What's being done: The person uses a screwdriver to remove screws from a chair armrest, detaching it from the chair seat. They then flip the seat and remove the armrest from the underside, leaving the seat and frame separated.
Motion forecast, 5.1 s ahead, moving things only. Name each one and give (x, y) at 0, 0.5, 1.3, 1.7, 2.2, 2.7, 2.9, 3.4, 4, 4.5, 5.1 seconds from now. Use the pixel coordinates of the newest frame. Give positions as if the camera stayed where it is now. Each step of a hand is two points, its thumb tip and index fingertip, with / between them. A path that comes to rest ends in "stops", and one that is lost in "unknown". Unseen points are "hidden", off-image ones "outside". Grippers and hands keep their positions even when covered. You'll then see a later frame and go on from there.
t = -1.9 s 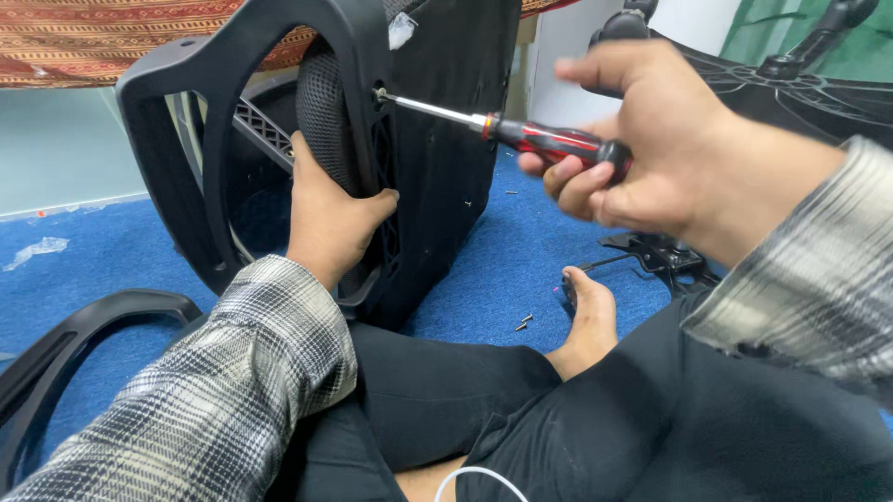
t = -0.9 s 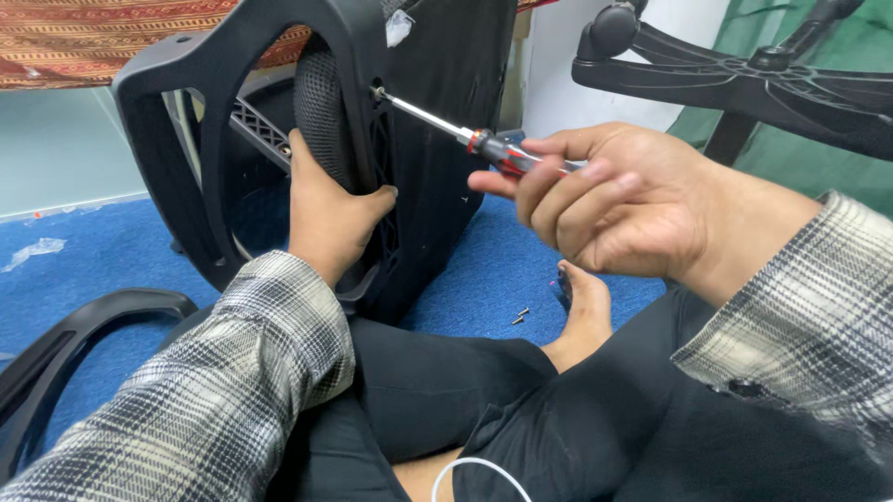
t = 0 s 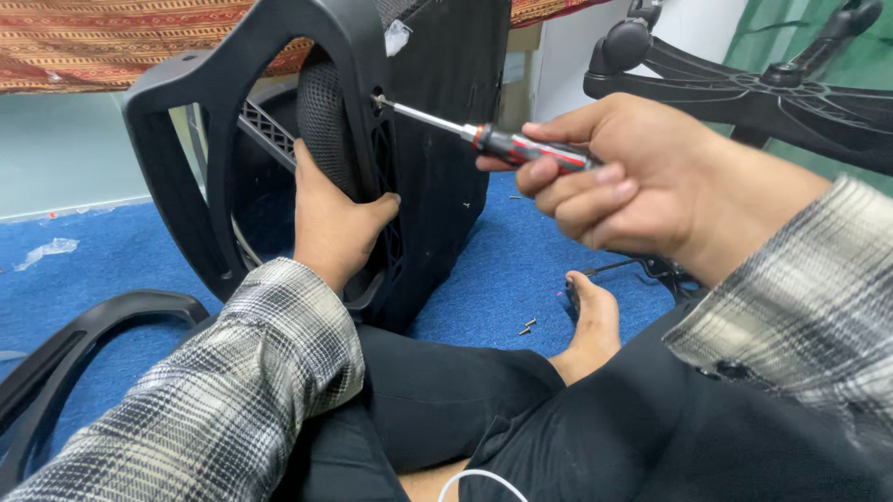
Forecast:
red and black screwdriver: (491, 141) (485, 148) (500, 137) (497, 161) (506, 161) (514, 152) (512, 145) (503, 139) (502, 133) stops
small metal screw: (380, 100) (378, 97) (388, 99) (392, 100) (403, 109) (400, 103) (402, 104) (392, 100) stops
black plastic armrest: (243, 139) (240, 144) (246, 142) (245, 137) (261, 143) (256, 141) (260, 140) (250, 143) (254, 147) (247, 146) (253, 137)
left hand: (392, 197)/(295, 131) (393, 196)/(295, 131) (398, 195)/(332, 136) (398, 194)/(318, 131) (403, 205)/(343, 140) (404, 200)/(336, 134) (403, 201)/(340, 138) (401, 197)/(338, 136) (401, 197)/(318, 134) (401, 196)/(338, 143) (400, 196)/(343, 136)
right hand: (534, 129)/(495, 162) (493, 158)/(489, 123) (536, 135)/(542, 154) (531, 132)/(509, 172) (530, 160)/(516, 182) (560, 140)/(515, 184) (562, 146)/(518, 173) (526, 158)/(514, 164) (582, 100)/(545, 145) (561, 110)/(537, 129) (552, 130)/(555, 116)

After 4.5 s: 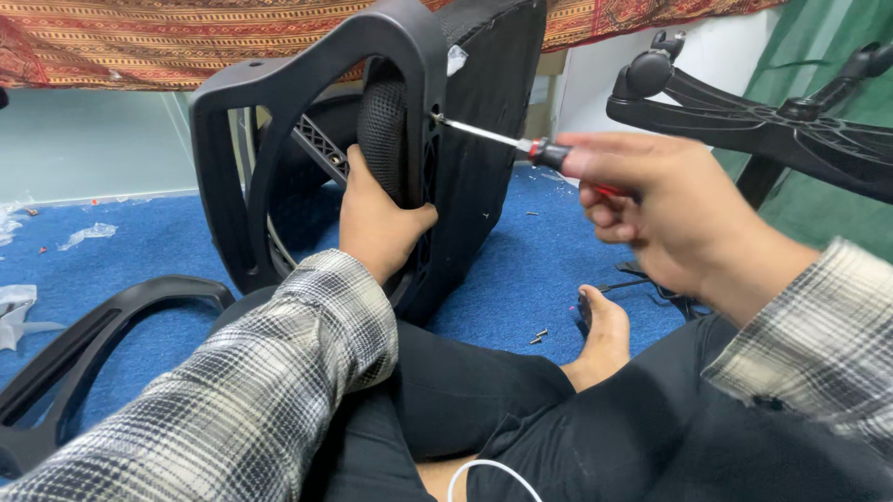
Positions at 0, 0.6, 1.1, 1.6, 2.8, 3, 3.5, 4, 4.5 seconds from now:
red and black screwdriver: (544, 152) (538, 151) (532, 177) (527, 184) (504, 110) (502, 118) (490, 109) (485, 148) (501, 94)
small metal screw: (438, 117) (437, 118) (440, 121) (444, 121) (453, 133) (450, 138) (445, 131) (441, 124) hidden
black plastic armrest: (293, 151) (300, 143) (300, 145) (304, 141) (320, 143) (318, 142) (309, 145) stops
black padded chair seat: (453, 159) (455, 158) (455, 161) (461, 161) (464, 164) (463, 167) (452, 166) (459, 180) (452, 170)
left hand: (430, 206)/(375, 153) (430, 206)/(381, 146) (431, 208)/(378, 147) (433, 209)/(383, 148) (443, 210)/(397, 146) (443, 209)/(396, 147) (439, 206)/(391, 156) stops
right hand: (593, 137)/(567, 153) (582, 155)/(584, 141) (580, 174)/(531, 187) (545, 230)/(536, 165) (468, 119)/(468, 132) (457, 123)/(462, 147) (445, 126)/(445, 140) (448, 116)/(439, 134) (439, 122)/(447, 127)

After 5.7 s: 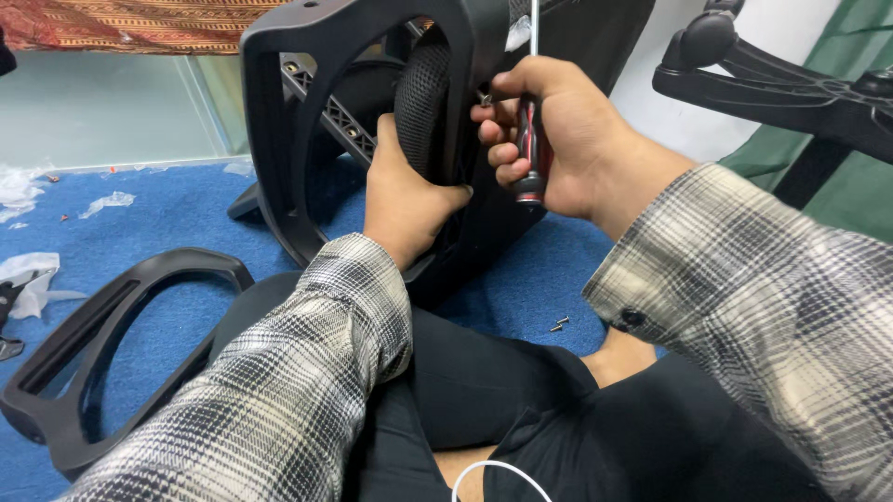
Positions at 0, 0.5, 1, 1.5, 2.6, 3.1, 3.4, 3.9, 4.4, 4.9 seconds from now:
red and black screwdriver: (530, 109) (520, 101) (509, 64) (515, 106) (504, 100) (508, 66) (522, 63) (523, 121) (525, 111) (508, 77)
black padded chair seat: (495, 139) (494, 130) (503, 138) (500, 135) (484, 124) (486, 120) (494, 122) (496, 128) stops
right hand: (500, 82)/(486, 114) (483, 86)/(474, 111) (480, 94)/(487, 115) (484, 68)/(469, 111) (490, 79)/(485, 107) (477, 89)/(495, 111) (470, 92)/(504, 111) (479, 92)/(483, 121) (479, 90)/(485, 108) (482, 97)/(500, 122)

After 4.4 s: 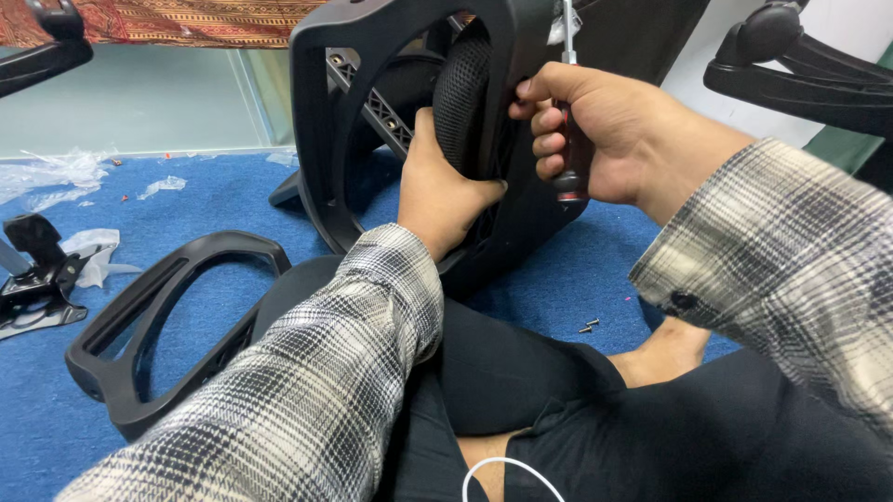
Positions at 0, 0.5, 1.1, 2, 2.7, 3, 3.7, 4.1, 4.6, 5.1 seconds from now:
red and black screwdriver: (571, 109) (557, 74) (570, 129) (582, 98) (652, 317) (645, 334) (604, 338) (586, 332) stops
small metal screw: hidden hidden hidden (536, 112) (626, 304) (617, 318) (587, 303) stops
black plastic armrest: (382, 114) (380, 110) (380, 110) (379, 114) (384, 135) (371, 129) (364, 155) (364, 168) (330, 162) (280, 130)
black padded chair seat: (534, 137) (535, 130) (531, 131) (533, 143) (538, 163) (532, 155) (555, 145) (555, 145) (574, 142) (580, 137)
left hand: (501, 185)/(454, 122) (501, 185)/(454, 120) (501, 185)/(450, 120) (497, 180)/(446, 118) (491, 180)/(426, 108) (487, 180)/(427, 99) (494, 206)/(428, 102) (508, 229)/(482, 162) (456, 210)/(445, 185) (379, 152)/(373, 126)
right hand: (521, 87)/(526, 106) (524, 94)/(541, 120) (519, 91)/(515, 126) (540, 119)/(549, 138) (626, 303)/(629, 309) (623, 322)/(669, 283) (622, 293)/(613, 314) (560, 184)/(578, 168) (512, 103)/(516, 127) (520, 114)/(578, 117)

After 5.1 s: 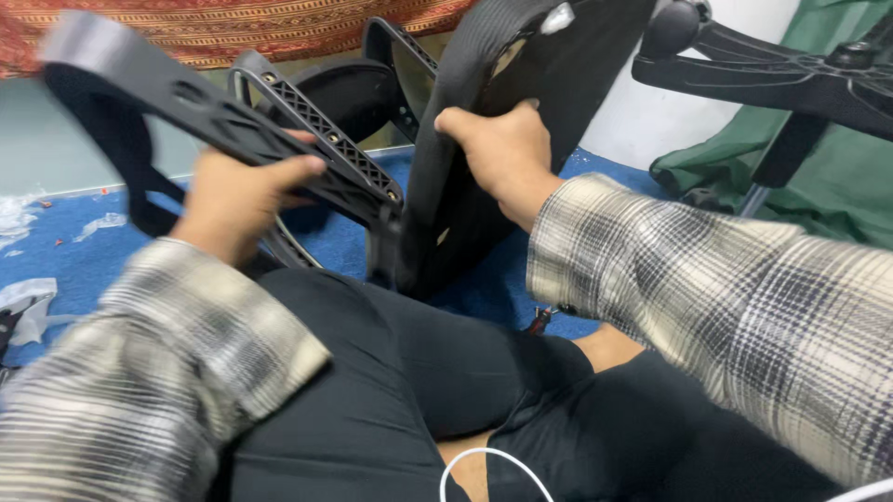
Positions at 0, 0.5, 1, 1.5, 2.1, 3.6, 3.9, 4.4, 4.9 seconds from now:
black plastic armrest: (209, 153) (199, 220) (176, 325) stops
black padded chair seat: (495, 132) (495, 136) (481, 143) (482, 155) (466, 153) (489, 162) (475, 163) (473, 136) (502, 118)
black chair backrest frame: (324, 132) (324, 132) (324, 132) (324, 132) (326, 140) (361, 168) (360, 174) (348, 159) (356, 157)
left hand: (315, 166)/(308, 142) (182, 199)/(183, 209) (406, 227)/(365, 183) (356, 254)/(331, 215) (372, 162)/(370, 184) (361, 153)/(326, 123) (369, 166)/(332, 129) (405, 194)/(385, 171) (413, 203)/(408, 199)
right hand: (445, 118)/(504, 116) (447, 128)/(493, 116) (441, 128)/(483, 123) (437, 139)/(472, 124) (433, 135)/(468, 124) (458, 175)/(542, 73) (454, 175)/(518, 67) (446, 169)/(517, 69) (490, 115)/(517, 46)

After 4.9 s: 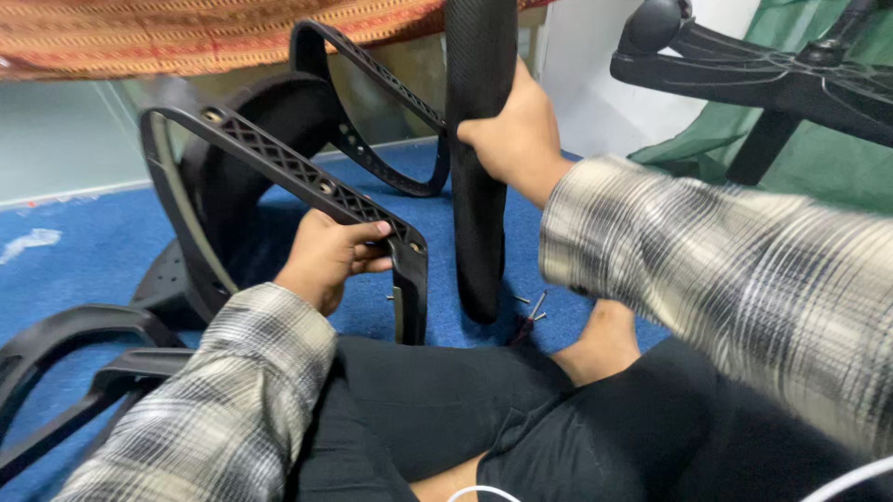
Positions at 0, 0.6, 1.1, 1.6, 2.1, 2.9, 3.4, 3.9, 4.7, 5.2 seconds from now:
black padded chair seat: (481, 132) (440, 159) (462, 181) (455, 188) (469, 176) (453, 197) (446, 194) (409, 198) (422, 204) (448, 197)
black chair backrest frame: (318, 184) (312, 189) (321, 197) (313, 200) (332, 185) (337, 198) stops
left hand: (386, 226)/(380, 220) (380, 214)/(370, 210) (379, 205)/(380, 208) (365, 196)/(371, 219) (291, 184)/(358, 207) (346, 183)/(348, 185) (320, 188)/(336, 198) (254, 172)/(247, 192) (244, 182)/(227, 220) (246, 190)/(262, 217)
right hand: (466, 127)/(490, 53) (434, 241)/(424, 155) (442, 240)/(456, 236) (538, 262)/(563, 250) (562, 283)/(601, 260) (544, 290)/(583, 269) (566, 272)/(584, 284) (531, 289)/(573, 279) (561, 264)/(564, 284) (587, 234)/(606, 261)

